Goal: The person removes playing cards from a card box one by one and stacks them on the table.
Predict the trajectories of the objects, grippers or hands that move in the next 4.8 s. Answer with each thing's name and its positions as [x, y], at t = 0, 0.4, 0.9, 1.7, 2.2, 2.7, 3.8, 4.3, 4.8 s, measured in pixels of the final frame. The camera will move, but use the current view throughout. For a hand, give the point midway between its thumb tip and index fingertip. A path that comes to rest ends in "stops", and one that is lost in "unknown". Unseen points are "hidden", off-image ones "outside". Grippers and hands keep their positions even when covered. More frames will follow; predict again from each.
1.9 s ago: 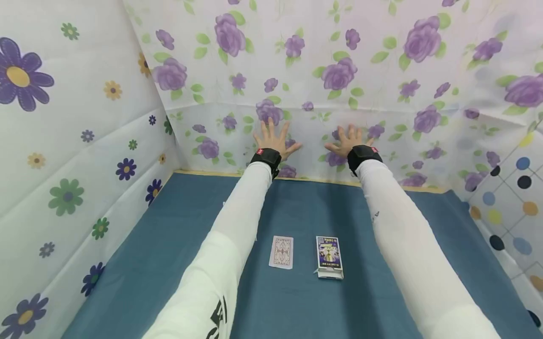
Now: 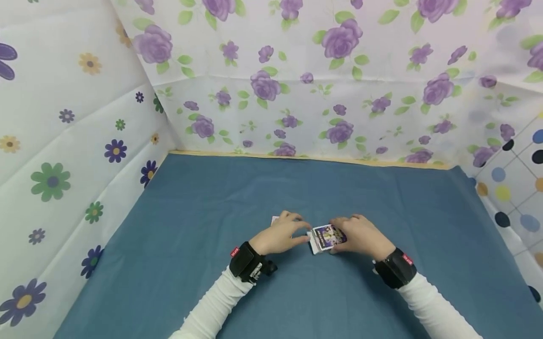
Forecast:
purple playing card box: [327, 237] [328, 235] [324, 224] [324, 220] [331, 214] [330, 218] [323, 222] stops
red-backed playing card: hidden hidden hidden [305, 216] [289, 194] [278, 224] [281, 235] stops
left hand: [307, 232] [310, 238] [304, 227] [301, 222] [277, 202] [268, 211] [298, 215] [300, 224] [299, 224]
right hand: [326, 235] [326, 236] [321, 226] [320, 221] [328, 217] [326, 220] [320, 224] [315, 224] [315, 223]

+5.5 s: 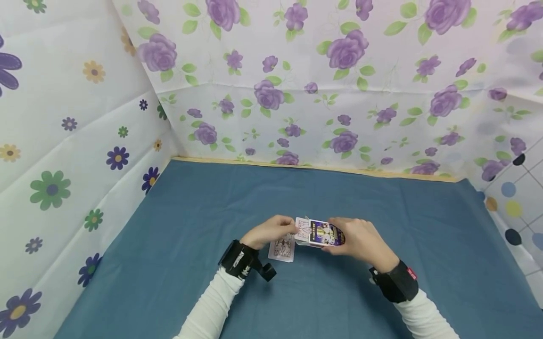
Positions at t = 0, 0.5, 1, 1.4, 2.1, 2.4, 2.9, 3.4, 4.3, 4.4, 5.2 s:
red-backed playing card: [303, 230] [297, 225] [294, 220] [289, 218] [282, 242] [280, 242] [282, 244] [282, 251] stops
left hand: [290, 231] [283, 223] [278, 215] [271, 207] [274, 222] [272, 224] [272, 226] [295, 222] [298, 238] [298, 240] [294, 236]

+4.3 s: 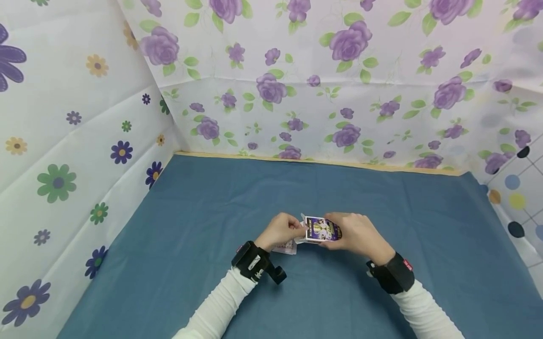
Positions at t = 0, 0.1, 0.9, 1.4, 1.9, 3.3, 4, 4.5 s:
red-backed playing card: hidden hidden [302, 226] [292, 212] [277, 226] [285, 245] stops
left hand: [301, 231] [301, 233] [297, 229] [277, 211] [270, 210] [304, 224] [303, 235] [305, 235]

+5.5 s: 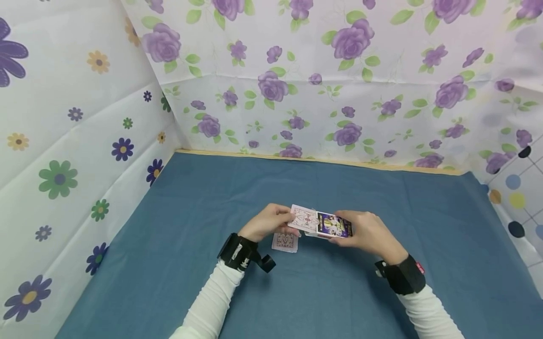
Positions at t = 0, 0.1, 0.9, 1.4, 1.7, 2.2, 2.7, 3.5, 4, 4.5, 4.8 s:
red-backed playing card: [304, 218] [302, 218] [284, 220] [285, 231] [286, 233] [284, 242] stops
red-backed playing card: hidden hidden hidden hidden hidden hidden hidden [306, 230] [304, 226] [297, 218] [290, 208]
left hand: [294, 217] [291, 214] [275, 203] [276, 213] [277, 214] [285, 211] [306, 229] [304, 234] [297, 227] [285, 214] [274, 200]

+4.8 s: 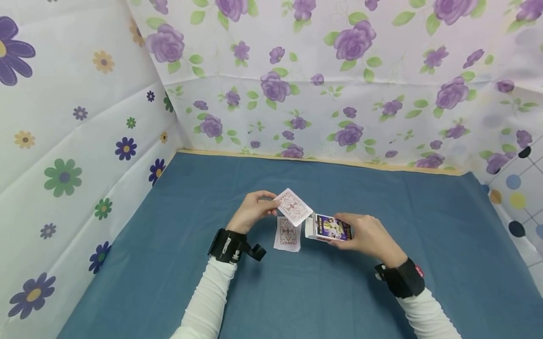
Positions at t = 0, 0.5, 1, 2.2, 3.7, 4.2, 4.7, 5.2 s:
red-backed playing card: [293, 207] [286, 225] [286, 232] [288, 242] [288, 242] [288, 242] hidden hidden
red-backed playing card: hidden hidden hidden hidden [305, 221] [299, 212] [283, 225] [285, 232]
left hand: [277, 200] [277, 208] [275, 217] [305, 235] [298, 223] [284, 211] [273, 210] [275, 215]

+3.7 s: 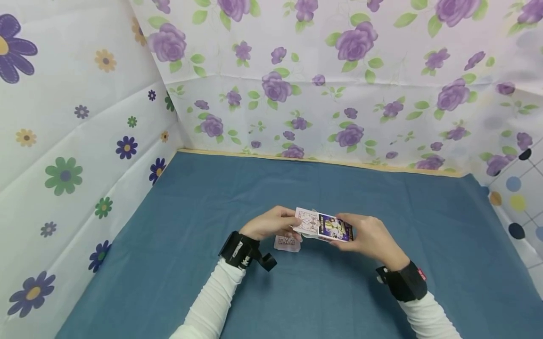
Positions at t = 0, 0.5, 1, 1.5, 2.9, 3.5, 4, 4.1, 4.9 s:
red-backed playing card: [306, 221] [300, 213] [284, 225] [286, 232] [290, 242] stops
red-backed playing card: hidden hidden hidden hidden hidden [315, 229] [315, 229] [314, 228] [303, 218]
left hand: [299, 223] [285, 212] [273, 210] [276, 215] [310, 233] [312, 235] [309, 233] [307, 232] [288, 214]

